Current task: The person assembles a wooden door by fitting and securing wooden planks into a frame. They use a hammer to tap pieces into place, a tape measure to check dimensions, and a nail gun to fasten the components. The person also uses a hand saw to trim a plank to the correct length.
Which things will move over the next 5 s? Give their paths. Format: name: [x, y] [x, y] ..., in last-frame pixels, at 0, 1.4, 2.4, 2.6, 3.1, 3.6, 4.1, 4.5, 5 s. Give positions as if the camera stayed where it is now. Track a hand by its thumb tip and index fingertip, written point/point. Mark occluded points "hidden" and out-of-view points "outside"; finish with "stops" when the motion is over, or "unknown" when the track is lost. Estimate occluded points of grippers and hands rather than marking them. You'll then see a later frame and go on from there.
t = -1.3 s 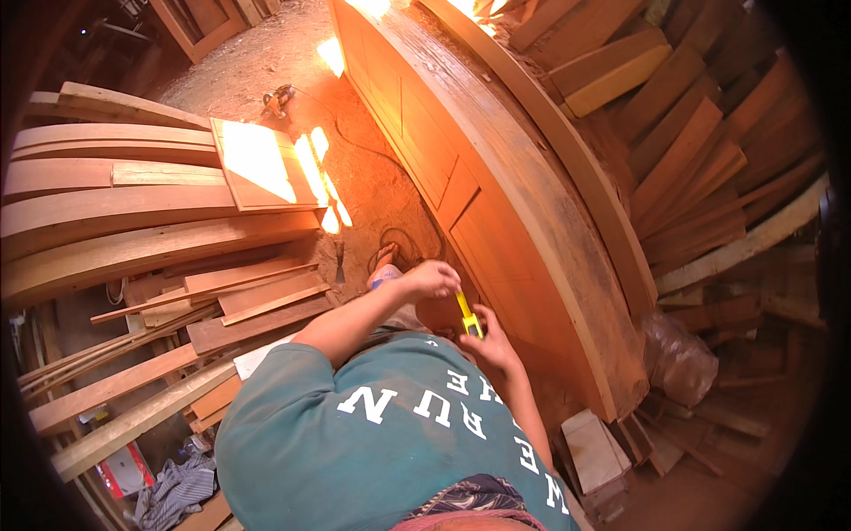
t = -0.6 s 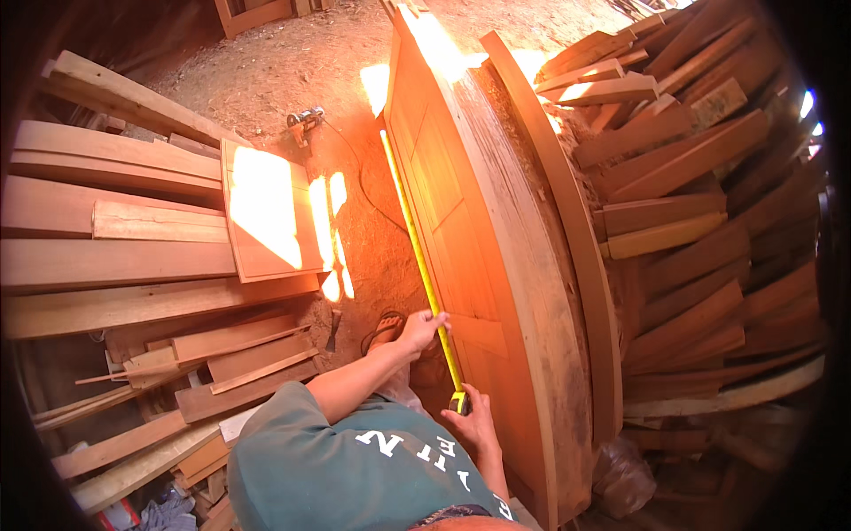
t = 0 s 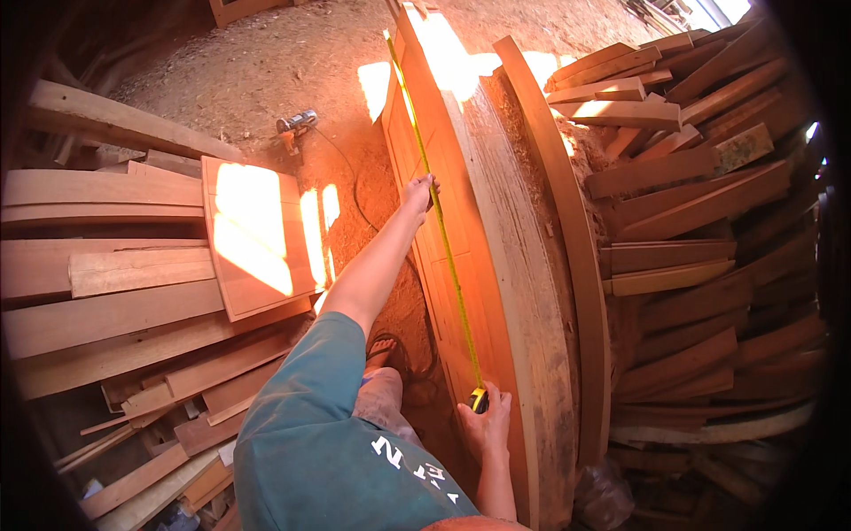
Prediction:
yellow tape measure: [479, 400] [494, 502] [505, 529] [506, 526] [505, 525] outside outside [464, 496] [462, 513]
left hand: [431, 176]/[435, 180] [467, 331]/[474, 336] [495, 348]/[499, 348] [498, 347]/[502, 348] [499, 349]/[502, 350] [465, 346]/[467, 344] [446, 365]/[446, 365] [447, 440]/[446, 438] [439, 464]/[439, 455]
right hand: [461, 412]/[487, 388] [486, 508]/[505, 497] outside/[514, 530] outside/[515, 528] [499, 530]/[512, 524] outside outside/[483, 526] [463, 512]/[475, 492] [459, 518]/[467, 504]

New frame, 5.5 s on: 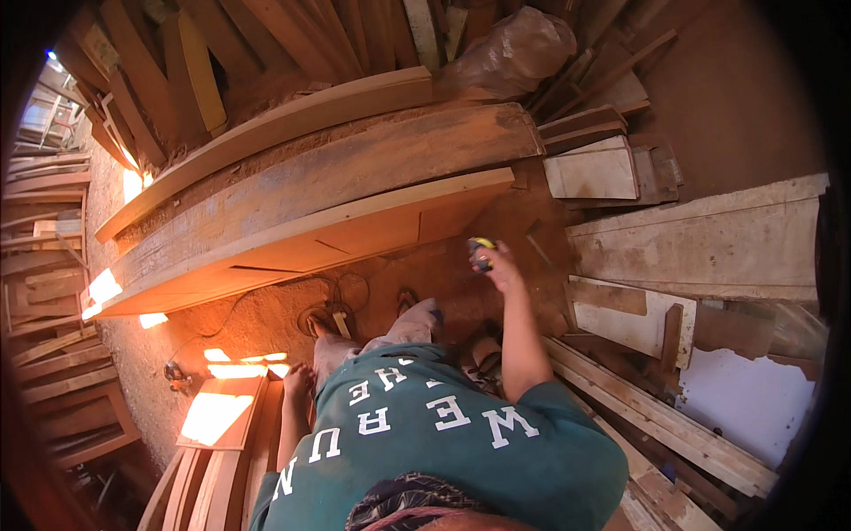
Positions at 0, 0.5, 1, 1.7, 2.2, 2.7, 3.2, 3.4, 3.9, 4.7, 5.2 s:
yellow tape measure: [480, 252] [530, 139] [523, 137] [338, 168] [255, 383] [298, 413] [282, 395] [283, 389] [315, 397] [269, 339] [290, 339]
left hand: [309, 363]/[309, 355] [309, 377]/[303, 374] [324, 385]/[315, 384] [275, 319]/[290, 311] [241, 379]/[252, 376] [284, 417]/[296, 411] [269, 396]/[285, 392] [271, 387]/[294, 387] [299, 395]/[327, 395] [255, 341]/[275, 329] [290, 338]/[299, 330]
right hand: [483, 249]/[484, 242] [525, 133]/[530, 136] [522, 129]/[526, 134] [337, 175]/[344, 157] [250, 374]/[241, 364] [236, 339]/[236, 331] [240, 339]/[242, 331] [247, 331]/[249, 323] [248, 301]/[249, 296] [279, 340]/[271, 338] [299, 340]/[304, 337]

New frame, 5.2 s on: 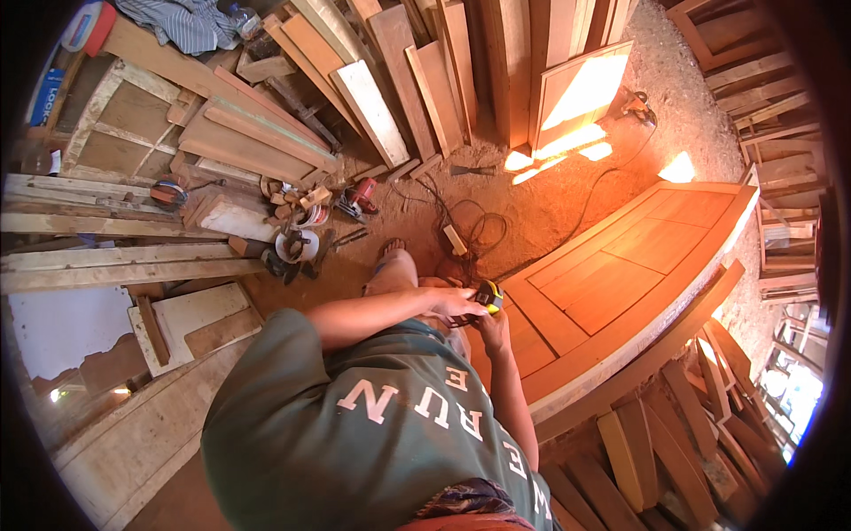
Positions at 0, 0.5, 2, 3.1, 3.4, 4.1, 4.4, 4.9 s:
yellow tape measure: [488, 296] [435, 245] hidden hidden hidden hidden hidden hidden
corded circular saw: [637, 108] [637, 108] [637, 108] [637, 108] [637, 108] [641, 116] [643, 114] [669, 147]
left hand: [483, 313]/[481, 304] [302, 295]/[295, 290] [571, 135]/[562, 131] [651, 118]/[645, 114] [653, 131]/[645, 124] [646, 107]/[631, 88] [639, 109]/[627, 94] [629, 90]/[622, 86]
right hand: [476, 303]/[474, 299] [429, 249]/[428, 259] [636, 242]/[632, 244] [592, 227]/[588, 223] [609, 215]/[608, 216] [636, 123]/[634, 128] [642, 123]/[638, 124] [664, 159]/[660, 155]

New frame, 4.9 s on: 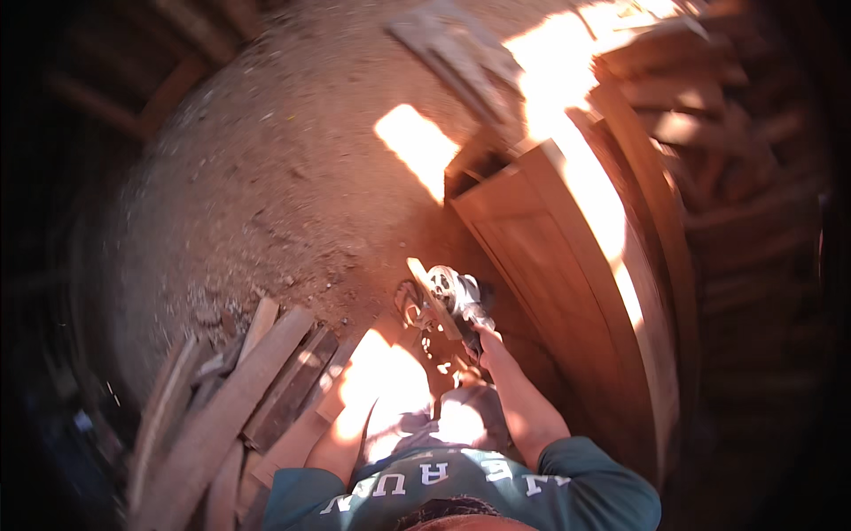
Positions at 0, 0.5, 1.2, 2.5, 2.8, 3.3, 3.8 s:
corded circular saw: [445, 303] [567, 409] [535, 489] [571, 505] [598, 504] [598, 492] [576, 491]
paneled wooden door: [578, 325] [578, 325] [578, 325] [578, 325] [654, 469] [648, 471] [641, 459]
left hand: [384, 376]/[376, 372] [420, 360]/[418, 355] [587, 384]/[588, 374] [676, 462]/[682, 457] [664, 471]/[676, 460] [664, 462]/[672, 454] [669, 460]/[683, 451]
right hand: [472, 319]/[468, 326] [548, 426]/[540, 425] [505, 497]/[509, 494] [551, 508]/[556, 506] [578, 509]/[581, 506] [583, 493]/[586, 491] [563, 489]/[567, 488]

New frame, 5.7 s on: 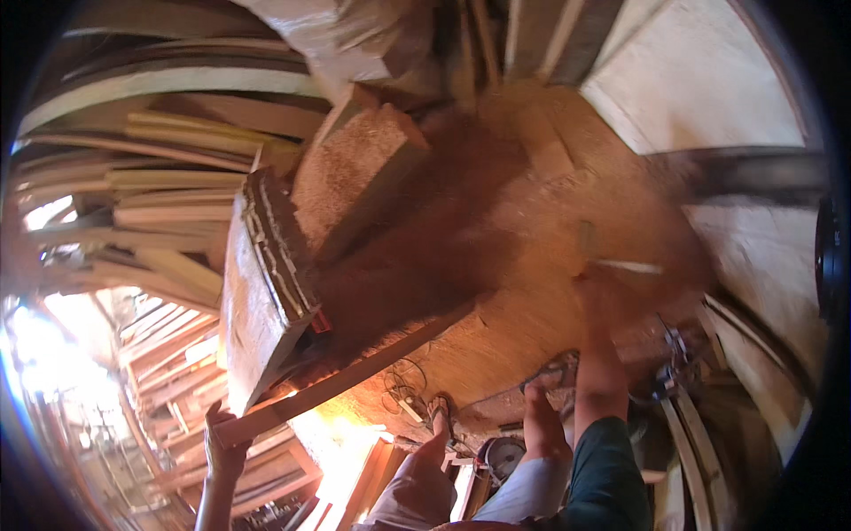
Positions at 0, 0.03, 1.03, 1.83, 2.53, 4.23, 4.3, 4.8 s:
metal try square: [606, 262] [606, 262] [536, 359] [194, 38] outside hidden hidden hidden
paneled wooden door: [326, 398] [323, 394] [267, 421] [239, 425] [368, 291] stops
left hand: [250, 439]/[226, 408] [251, 442]/[225, 413] [276, 437]/[241, 404] [269, 462]/[236, 423] [377, 501]/[354, 480] [501, 510]/[511, 504] [492, 509]/[501, 505] [393, 507]/[405, 504]
right hand: [581, 263]/[592, 258] [578, 266]/[590, 261] [564, 342]/[575, 331] outside outside [250, 416]/[235, 385] [243, 419]/[229, 389] [225, 434]/[217, 421]

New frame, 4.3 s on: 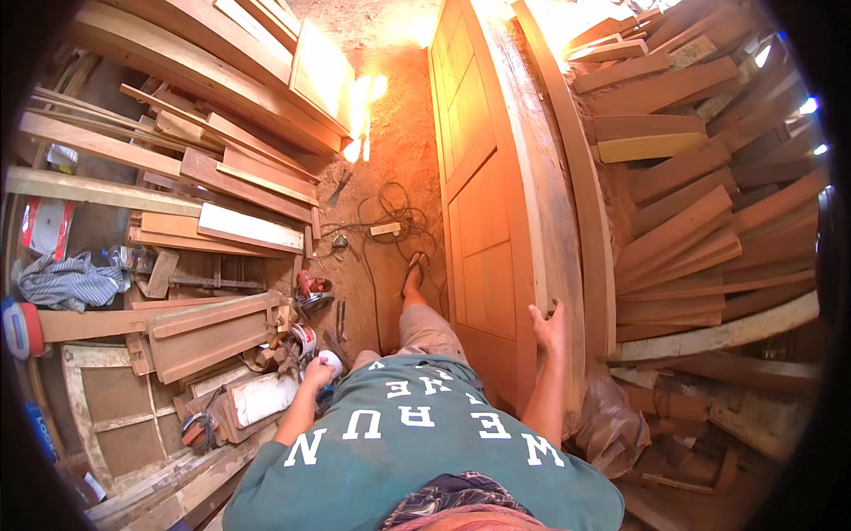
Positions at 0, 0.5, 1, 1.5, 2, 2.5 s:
left hand: [333, 367]/[325, 360] [337, 263]/[329, 262] [331, 250]/[326, 253] [323, 128]/[319, 132] [323, 128]/[319, 135] outside
right hand: [535, 307]/[557, 300] [530, 170]/[545, 159] [520, 104]/[525, 108] [508, 74]/[510, 79] [527, 70]/[525, 75] [491, 20]/[496, 19]

